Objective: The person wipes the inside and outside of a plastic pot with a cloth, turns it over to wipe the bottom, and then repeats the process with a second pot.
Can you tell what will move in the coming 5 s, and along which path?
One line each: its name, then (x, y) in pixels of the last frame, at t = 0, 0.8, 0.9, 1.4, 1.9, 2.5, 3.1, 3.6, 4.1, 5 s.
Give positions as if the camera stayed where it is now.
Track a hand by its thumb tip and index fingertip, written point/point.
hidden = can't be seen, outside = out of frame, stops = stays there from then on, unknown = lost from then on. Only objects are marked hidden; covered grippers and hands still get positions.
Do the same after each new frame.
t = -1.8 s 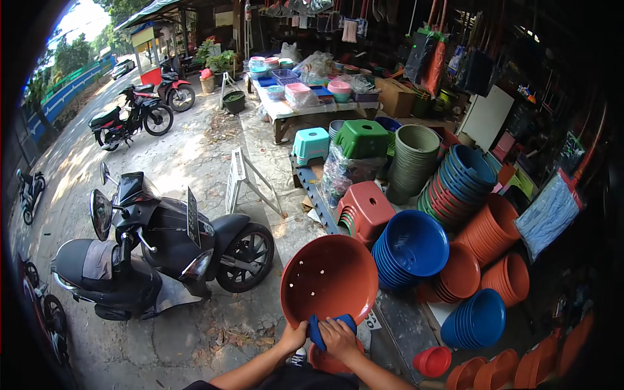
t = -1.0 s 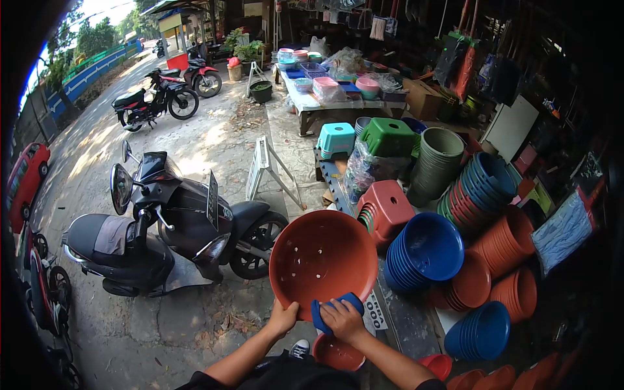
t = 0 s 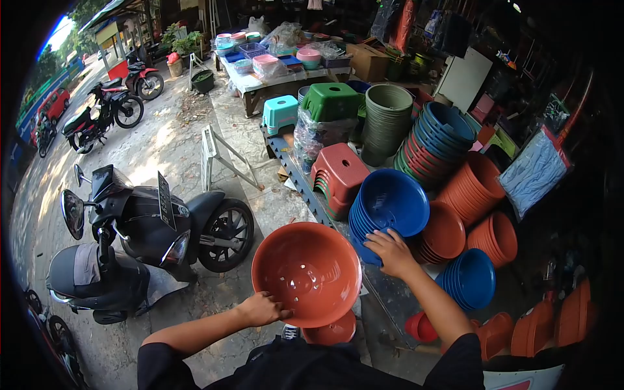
terracotta plastic pot: (306, 274) (333, 259) (332, 255) (330, 288) (338, 284) (323, 239) (350, 285) (352, 301) (340, 284) (344, 284)
blue cloth: (376, 249) (320, 284) (319, 279) (352, 245) (345, 243) (339, 293) (350, 271) (360, 251) (362, 289) (395, 313)
left hand: (277, 315)/(290, 311) (274, 271)/(299, 279) (275, 271)/(297, 277) (280, 293)/(282, 305) (299, 277)/(305, 285) (271, 239)/(294, 238) (285, 268)/(303, 267) (319, 281)/(326, 285) (320, 270)/(325, 278) (303, 260)/(313, 265)
right hand: (377, 260)/(367, 245) (301, 318)/(292, 282) (302, 312)/(292, 274) (348, 242)/(343, 248) (324, 257)/(344, 226) (315, 311)/(335, 285) (399, 261)/(385, 255) (357, 266)/(359, 241) (335, 311)/(347, 276) (384, 322)/(398, 300)

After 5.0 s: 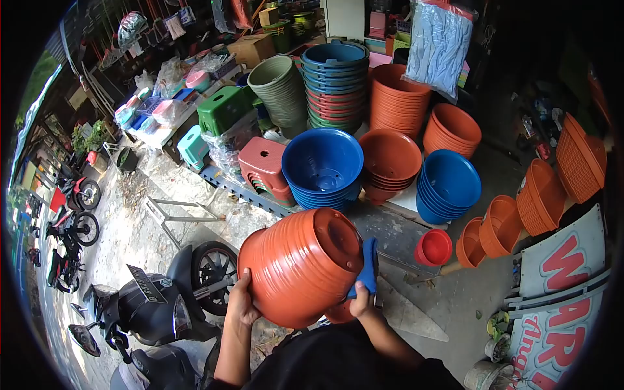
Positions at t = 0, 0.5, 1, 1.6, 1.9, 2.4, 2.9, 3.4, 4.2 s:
terracotta plastic pot: (300, 268) (317, 284) (296, 278) (304, 285) (301, 279) (337, 250) (396, 156) (401, 133) (389, 155)
blue cloth: (367, 268) (332, 246) (379, 259) (334, 258) (335, 286) (405, 268) (448, 219) (431, 185) (430, 222)
left hand: (247, 269)/(264, 267) (274, 279)/(284, 278) (243, 286)/(259, 282) (259, 292)/(268, 285) (253, 289)/(264, 282) (319, 277)/(316, 268) (414, 202)/(416, 190) (412, 162)/(418, 157) (404, 182)/(398, 174)
right hand: (358, 284)/(364, 254) (333, 260)/(319, 243) (395, 270)/(381, 249) (320, 285)/(311, 242) (352, 302)/(319, 271) (428, 262)/(406, 242) (457, 219)/(448, 203) (437, 180)/(426, 177) (437, 216)/(428, 217)

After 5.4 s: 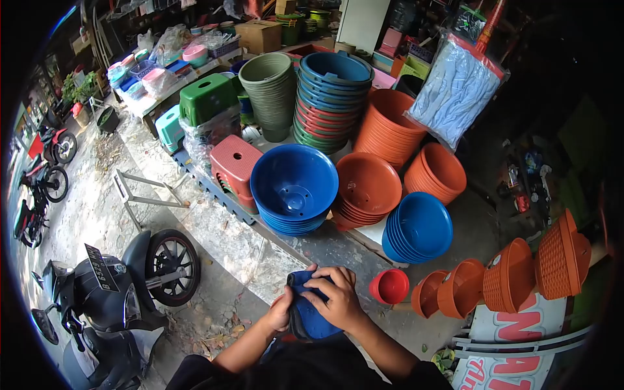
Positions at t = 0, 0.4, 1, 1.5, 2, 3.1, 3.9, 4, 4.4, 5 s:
terracotta plastic pot: (290, 336) (290, 336) (290, 336) (290, 336) (295, 319) (296, 321) (313, 318) (316, 316) (335, 317) (325, 305)
blue cloth: (312, 306) (279, 327) (298, 309) (314, 322) (317, 314) (318, 318) (330, 306) (331, 313) (313, 296) (323, 289)
left hand: (283, 287)/(311, 270) (255, 313)/(288, 295) (292, 320)/(288, 303) (279, 325)/(272, 319) (275, 321)/(268, 321) (275, 320)/(273, 315) (285, 338)/(288, 327) (287, 339)/(285, 323) (303, 352)/(284, 324) (292, 343)/(275, 316)
right hand: (307, 296)/(307, 282) (276, 310)/(283, 302) (298, 315)/(294, 312) (316, 318)/(318, 321) (320, 310)/(322, 312) (320, 315)/(325, 316) (328, 317)/(331, 312) (330, 312)/(330, 313) (294, 294)/(308, 282) (324, 309)/(316, 289)

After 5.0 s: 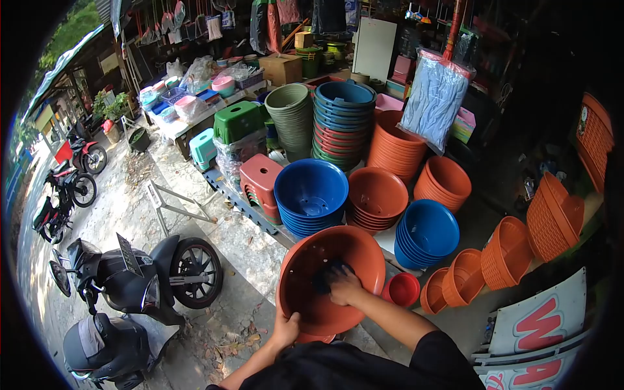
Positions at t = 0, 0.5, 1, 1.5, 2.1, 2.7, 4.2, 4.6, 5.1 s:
terracotta plastic pot: (331, 282) (348, 280) (324, 274) (326, 271) (337, 279) (337, 277) (339, 277) (340, 277) (328, 272)
blue cloth: (331, 276) (323, 267) (333, 270) (327, 268) (323, 257) (339, 274) (316, 265) (310, 277) (355, 272)
left hand: (298, 316)/(285, 287) (310, 318)/(303, 299) (287, 309)/(273, 279) (291, 307)/(276, 274) (299, 314)/(285, 282) (294, 303)/(292, 270) (301, 293)/(296, 274) (301, 299)/(296, 270) (287, 295)/(285, 264)
right hand: (332, 294)/(326, 276) (304, 260)/(318, 243) (335, 282)/(326, 267) (321, 288)/(315, 268) (340, 244)/(328, 238) (341, 289)/(337, 271) (329, 243)/(315, 243) (308, 280)/(306, 278) (359, 282)/(356, 271)

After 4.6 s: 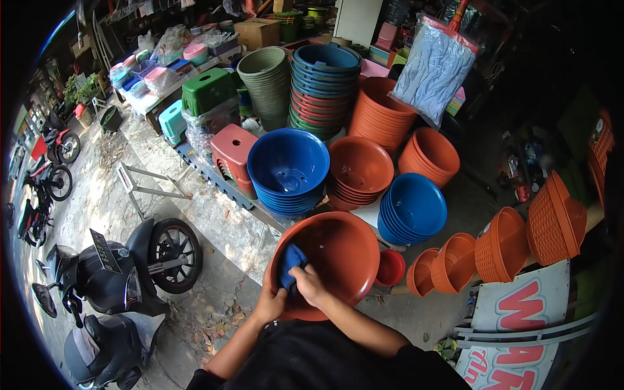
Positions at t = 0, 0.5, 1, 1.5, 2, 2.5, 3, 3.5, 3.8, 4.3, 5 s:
terracotta plastic pot: (325, 265) (311, 261) (289, 241) (298, 237) (301, 212) (299, 260) (291, 238) (304, 273) (307, 275) (289, 260) (312, 232)
blue cloth: (292, 266) (340, 256) (322, 266) (312, 282) (314, 266) (336, 286) (323, 279) (354, 262) (340, 209) (360, 218) (297, 255)
left hand: (283, 291)/(276, 259) (268, 287)/(263, 254) (255, 274)/(242, 242) (263, 271)/(246, 241) (279, 269)/(257, 249) (254, 286)/(258, 274) (291, 300)/(289, 285) (256, 305)/(255, 301) (258, 307)/(258, 304) (253, 304)/(261, 300) (251, 257)/(268, 277)
right hand: (290, 271)/(288, 268) (344, 268)/(341, 255) (335, 292)/(319, 268) (305, 300)/(296, 281) (302, 280)/(295, 266) (336, 300)/(324, 294) (318, 294)/(308, 284) (361, 272)/(346, 271) (353, 212)/(330, 212) (359, 227)/(361, 222) (286, 292)/(271, 246)

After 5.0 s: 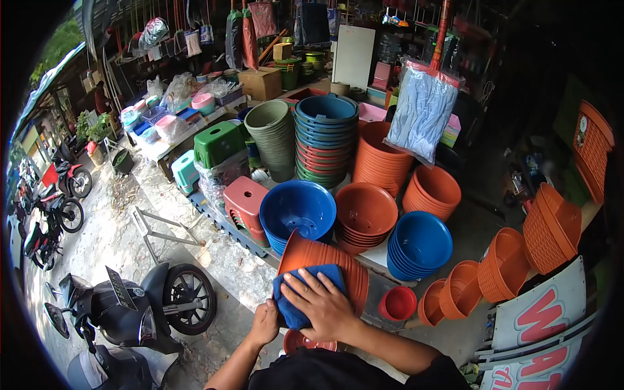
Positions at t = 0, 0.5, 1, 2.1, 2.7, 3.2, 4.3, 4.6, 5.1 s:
terracotta plastic pot: (322, 275) (324, 297) (295, 267) (290, 272) (324, 297) (313, 276) (327, 292) (307, 291) (307, 299)
blue cloth: (308, 294) (335, 243) (280, 280) (366, 266) (338, 252) (313, 293) (339, 248) (330, 290) (364, 273)
left hand: (267, 298)/(283, 316) (278, 322)/(278, 334) (242, 288)/(270, 292) (253, 295)/(273, 284) (268, 292)/(282, 293) (268, 277)/(290, 280) (278, 285)/(289, 292) (264, 282)/(281, 286) (257, 291)/(272, 291)
right hand: (300, 327)/(285, 287) (325, 240)/(318, 249) (265, 313)/(256, 269) (359, 274)/(349, 259) (327, 250)/(325, 260) (295, 318)/(288, 285) (346, 259)/(338, 257) (322, 321)/(308, 290) (364, 283)/(366, 267)

